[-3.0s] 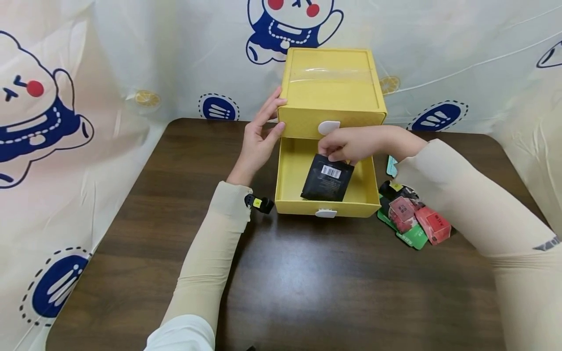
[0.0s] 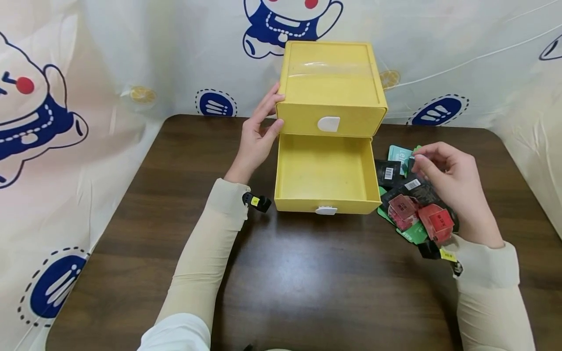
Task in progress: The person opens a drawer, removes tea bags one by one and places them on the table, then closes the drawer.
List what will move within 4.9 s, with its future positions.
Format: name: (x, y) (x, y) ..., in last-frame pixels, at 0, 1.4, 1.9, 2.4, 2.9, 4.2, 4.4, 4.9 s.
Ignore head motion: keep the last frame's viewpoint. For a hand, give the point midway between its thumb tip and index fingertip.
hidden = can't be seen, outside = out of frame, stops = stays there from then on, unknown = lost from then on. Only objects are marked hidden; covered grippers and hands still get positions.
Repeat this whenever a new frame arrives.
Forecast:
yellow drawer with white handle: (326, 175) (325, 174) (324, 165) (324, 154) (323, 146) stops
right hand: (409, 158) (327, 210) (326, 188) (323, 162) (322, 148) (311, 173) (311, 176) (312, 186)

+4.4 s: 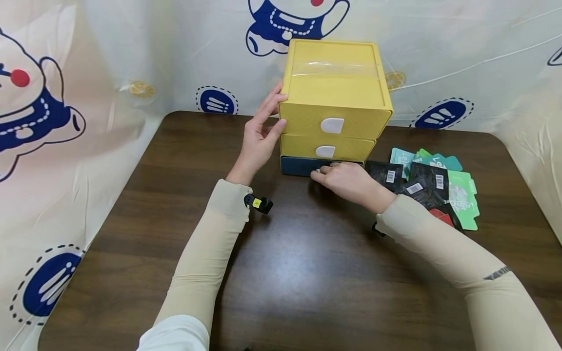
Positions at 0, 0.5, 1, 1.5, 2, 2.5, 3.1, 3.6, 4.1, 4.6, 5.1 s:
dark blue drawer with pull tab: (314, 166) (320, 172) (321, 184) (320, 197) (319, 201) stops
black tea bag with green label: hidden hidden hidden (305, 182) (305, 182) (305, 182) (301, 186) (304, 194) (314, 205) (308, 204) (303, 199)
right hand: (312, 177) (313, 187) (311, 217) (308, 249) (309, 258) unknown

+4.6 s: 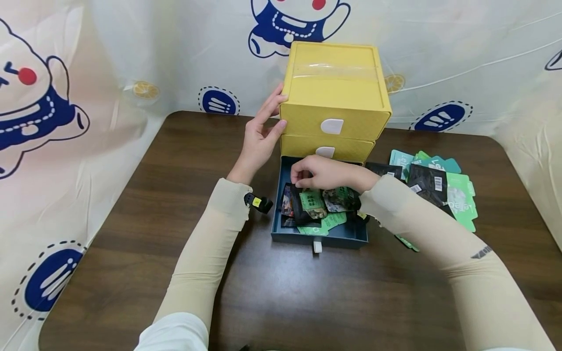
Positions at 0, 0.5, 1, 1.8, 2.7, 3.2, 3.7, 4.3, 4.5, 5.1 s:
black tea bag with green label: (308, 204) (303, 198) (333, 176) (415, 160) (418, 174) (413, 177) stops
right hand: (288, 186) (295, 176) (338, 155) (431, 147) (434, 167) (421, 152) (368, 149) (321, 180) (320, 179) (316, 186)

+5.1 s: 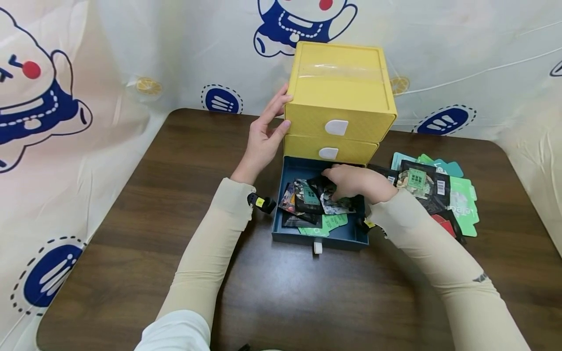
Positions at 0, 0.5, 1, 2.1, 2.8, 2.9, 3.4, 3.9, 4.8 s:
black tea bag with teal label: (339, 196) (340, 203) (340, 205) (335, 195) (374, 181) (385, 179) (430, 175) (444, 184) (438, 193)
right hand: (318, 186) (316, 190) (319, 185) (328, 166) (381, 156) (391, 155) (446, 158) (459, 175) (460, 179)

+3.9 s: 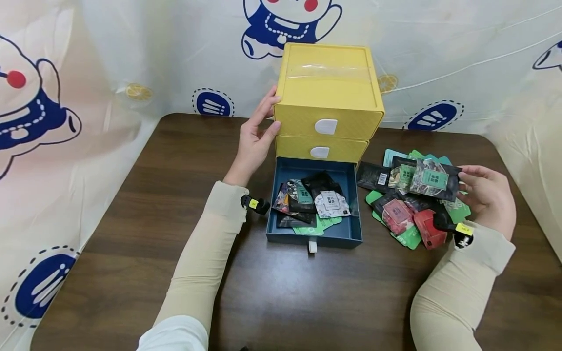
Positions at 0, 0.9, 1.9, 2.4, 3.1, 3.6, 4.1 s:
black tea bag with teal label: (434, 179) (424, 189) stops
right hand: (448, 170) (449, 173) (375, 150) (313, 172) (305, 190) (307, 188) (309, 184)

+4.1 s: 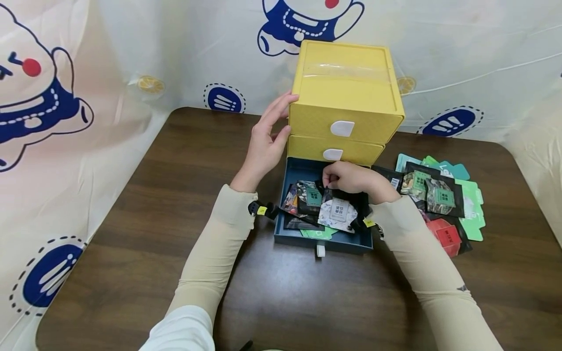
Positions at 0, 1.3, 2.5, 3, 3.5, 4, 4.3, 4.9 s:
black and white tea bag: (339, 210) (327, 206) (365, 186) (403, 176) (395, 182) (389, 187) (384, 188) (384, 188)
right hand: (320, 186) (328, 179) (375, 161) (417, 156) (409, 165) (403, 166) (403, 158) (354, 164)

